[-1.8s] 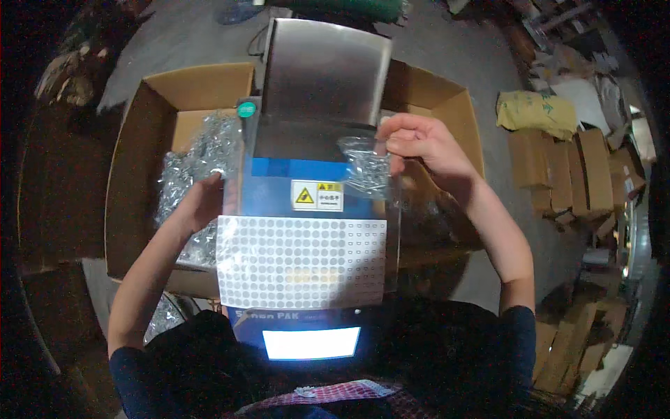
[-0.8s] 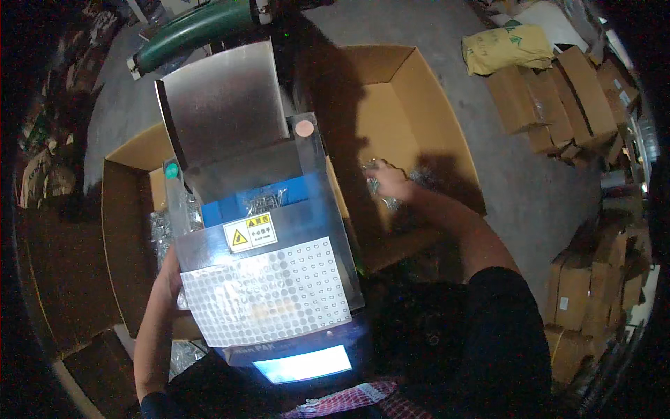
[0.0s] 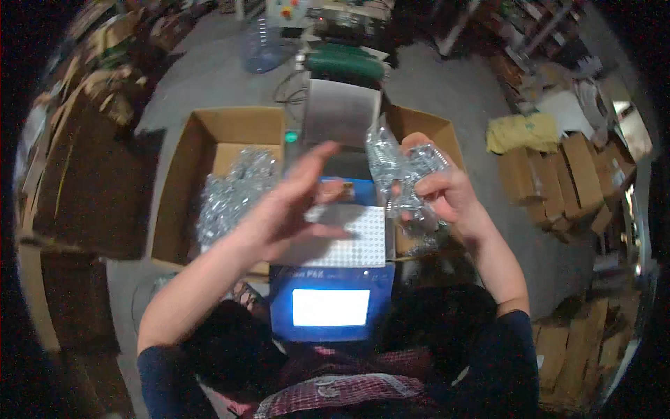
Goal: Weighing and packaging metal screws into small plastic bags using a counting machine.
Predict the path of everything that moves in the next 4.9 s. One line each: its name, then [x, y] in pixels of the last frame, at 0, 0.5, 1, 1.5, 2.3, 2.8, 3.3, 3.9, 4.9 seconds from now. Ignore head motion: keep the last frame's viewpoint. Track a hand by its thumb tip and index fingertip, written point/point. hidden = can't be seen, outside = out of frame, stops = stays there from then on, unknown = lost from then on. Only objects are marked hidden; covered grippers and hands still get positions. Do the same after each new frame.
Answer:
small clear bag of screws: [384, 157] [286, 229] [287, 231] [320, 264] [305, 240] [280, 226] [318, 213] [433, 169] [364, 174]
small clear bag of screws: [424, 178] [374, 204] [375, 162] [322, 205] [341, 181] [321, 187] hidden hidden hidden
left hand: [309, 157]/[334, 156] [265, 214]/[290, 213] [270, 205]/[288, 209] [320, 231]/[339, 232] [300, 210]/[329, 222] [266, 211]/[278, 197] [273, 213]/[278, 186] [251, 201]/[255, 187] [189, 161]/[191, 154]
right hand: [425, 192]/[401, 144] [415, 149]/[333, 170] [393, 130]/[358, 146] [345, 215]/[339, 206] [377, 178]/[368, 174] [346, 163]/[344, 162] [340, 225]/[331, 205] [442, 154]/[428, 152] [379, 157]/[363, 144]

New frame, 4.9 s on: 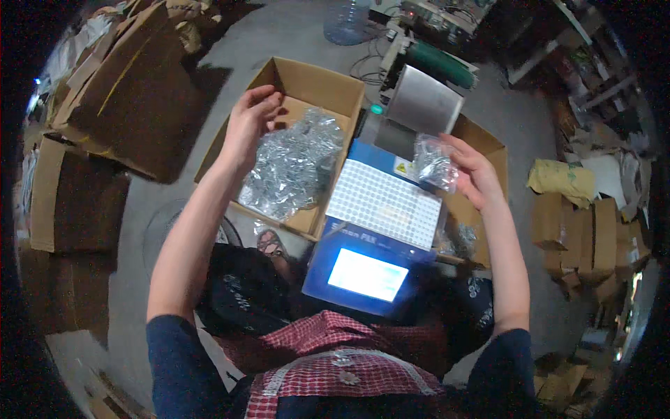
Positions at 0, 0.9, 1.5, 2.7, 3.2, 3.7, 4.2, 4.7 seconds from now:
white sheet of round stickers: [384, 204] [384, 204] [384, 204] [364, 207] [346, 211] [374, 195] [363, 190] [398, 184]
small clear bag of screws: hidden [299, 165] [369, 226] [314, 285] [316, 273] [323, 283] [329, 289] [334, 263]
left hand: [278, 96]/[275, 91] [301, 148]/[304, 148] [336, 214]/[337, 211] [354, 268]/[354, 272] [348, 232]/[349, 261] [355, 270]/[357, 279] [366, 274]/[374, 258] [379, 240]/[376, 228]
right hand: [453, 151]/[439, 136] [454, 170]/[446, 163] [380, 227]/[371, 204] [392, 226]/[416, 196] [381, 233]/[395, 218] [415, 239]/[419, 230] [397, 228]/[422, 188] [434, 205]/[431, 192]

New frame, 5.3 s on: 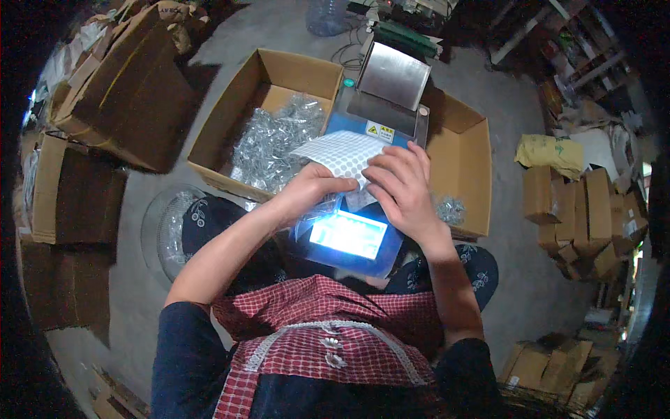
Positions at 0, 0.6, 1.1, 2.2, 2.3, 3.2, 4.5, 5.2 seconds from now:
white sheet of round stickers: [343, 159] [345, 183] [351, 171] [287, 183] [287, 183] [282, 192] [260, 140] [340, 207]
small clear bag of screws: [316, 215] [315, 221] [324, 210] [359, 216] [361, 209] [428, 188] hidden hidden
small clear bag of screws: hidden hidden hidden hidden hidden hidden [417, 199] [421, 135]
left hand: [353, 186]/[358, 190] [355, 203]/[347, 210] [354, 189]/[357, 193] [361, 202]/[370, 200] [361, 196]/[368, 195] [280, 189]/[279, 174] [320, 133]/[319, 134] [345, 148]/[349, 141]
right hand: [376, 189]/[375, 174] [371, 204]/[377, 192] [375, 190]/[380, 183] [374, 214]/[378, 203] [384, 203]/[391, 191] [446, 177]/[448, 155] [425, 190]/[428, 187] [453, 141]/[443, 128]

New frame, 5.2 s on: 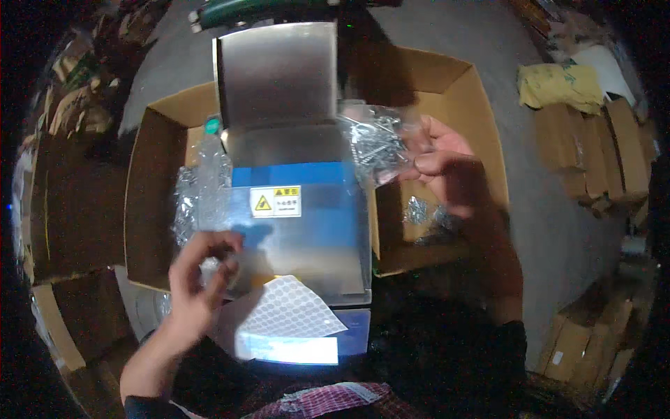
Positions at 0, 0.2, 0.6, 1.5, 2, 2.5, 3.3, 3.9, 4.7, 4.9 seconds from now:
small clear bag of screws: [375, 141] [300, 145] [315, 164] hidden hidden hidden hidden hidden hidden hidden
small clear bag of screws: hidden hidden [305, 74] [299, 162] hidden hidden hidden hidden hidden hidden
small clear bag of screws: hidden hidden hidden hidden [346, 174] [383, 176] [329, 162] [232, 195] [253, 192] [251, 172]
small clear bag of screws: hidden hidden hidden hidden hidden [420, 208] [392, 220] [395, 214] [232, 280] [223, 267]
left hand: [228, 264]/[231, 245] [182, 202]/[188, 190] [214, 171]/[232, 174] [227, 180]/[238, 177] [225, 179]/[232, 173] [213, 177]/[224, 173] [182, 161]/[194, 142] [187, 204]/[211, 182] [230, 215]/[250, 221] [227, 204]/[258, 205]
right hand: [427, 166]/[403, 134] [408, 115]/[392, 87] [419, 204]/[422, 193] [412, 170]/[394, 177] [397, 168]/[388, 165] [399, 164]/[393, 156] [363, 150]/[352, 138] [348, 96]/[324, 100] [418, 61]/[396, 59] [458, 122]/[453, 117]

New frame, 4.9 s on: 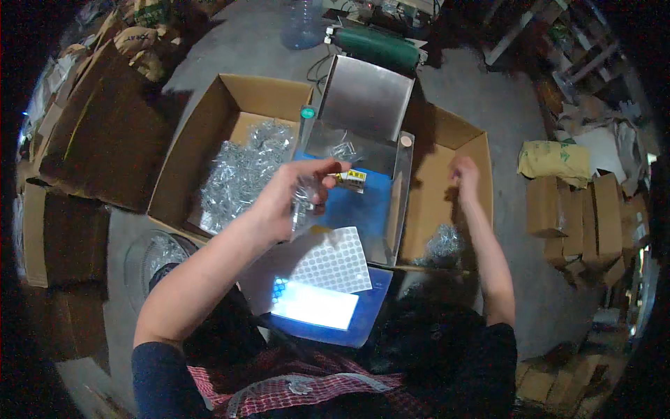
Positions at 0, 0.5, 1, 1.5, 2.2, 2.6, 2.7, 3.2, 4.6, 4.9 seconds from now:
small clear bag of screws: [304, 204] [257, 191] [235, 210] [276, 232] [293, 231] [292, 220] [302, 217] [340, 236] [377, 245] [331, 269]
small clear bag of screws: hidden [425, 258] [436, 201] [406, 173] [324, 149] [324, 149] [324, 149] [324, 149] hidden hidden
small clear bag of screws: hidden hidden hidden hidden hidden [452, 179] [466, 175] [368, 248] [423, 240] hidden
left hand: [332, 160]/[348, 169] [268, 142]/[279, 145] [243, 161]/[252, 163] [297, 183]/[313, 186] [284, 175]/[304, 186] [283, 175]/[305, 188] [288, 179]/[306, 189] [350, 232]/[356, 224] [345, 202]/[383, 227] [327, 228]/[348, 228]
right hand: [462, 169]/[459, 165] [435, 237]/[432, 230] [450, 198]/[444, 194] [442, 158]/[431, 157] [393, 183]/[404, 171] [456, 178]/[445, 164] [480, 172]/[465, 158] [396, 238]/[379, 239] [392, 253]/[385, 234] [439, 167]/[434, 155]

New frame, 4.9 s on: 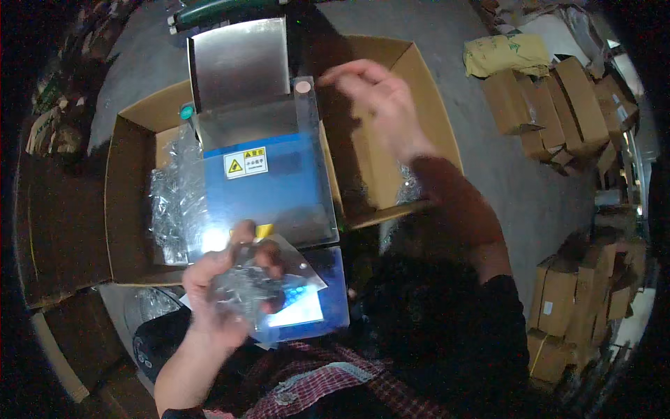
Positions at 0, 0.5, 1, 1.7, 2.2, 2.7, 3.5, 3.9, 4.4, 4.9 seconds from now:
small clear bag of screws: [249, 291] [197, 274] [190, 282] [190, 280] [192, 287] [181, 288] [180, 282] [125, 238] [194, 205] [204, 195]
small clear bag of screws: hidden [375, 194] [383, 124] [245, 133] [245, 133] [245, 133] hidden hidden hidden hidden
small clear bag of screws: hidden [415, 168] [415, 168] [415, 168] [400, 175] [374, 122] [210, 172] [210, 172] hidden hidden
small clear bag of screws: hidden hidden hidden hidden hidden [354, 177] [354, 177] [337, 189] [304, 175] [207, 125]
left hand: [222, 247]/[254, 232] [174, 224]/[196, 207] [160, 237]/[180, 227] [167, 238]/[190, 226] [172, 242]/[188, 232] [165, 241]/[183, 233] [163, 239]/[183, 225] [116, 203]/[133, 197] [201, 184]/[207, 190] [201, 200]/[205, 183]
right hand: [353, 102]/[344, 90] [367, 195]/[368, 184] [403, 129]/[403, 125] [404, 141]/[402, 126] [410, 174]/[398, 171] [400, 117]/[387, 108] [440, 205]/[433, 196] [376, 182]/[365, 170] [389, 166]/[375, 151] [338, 78]/[331, 53]

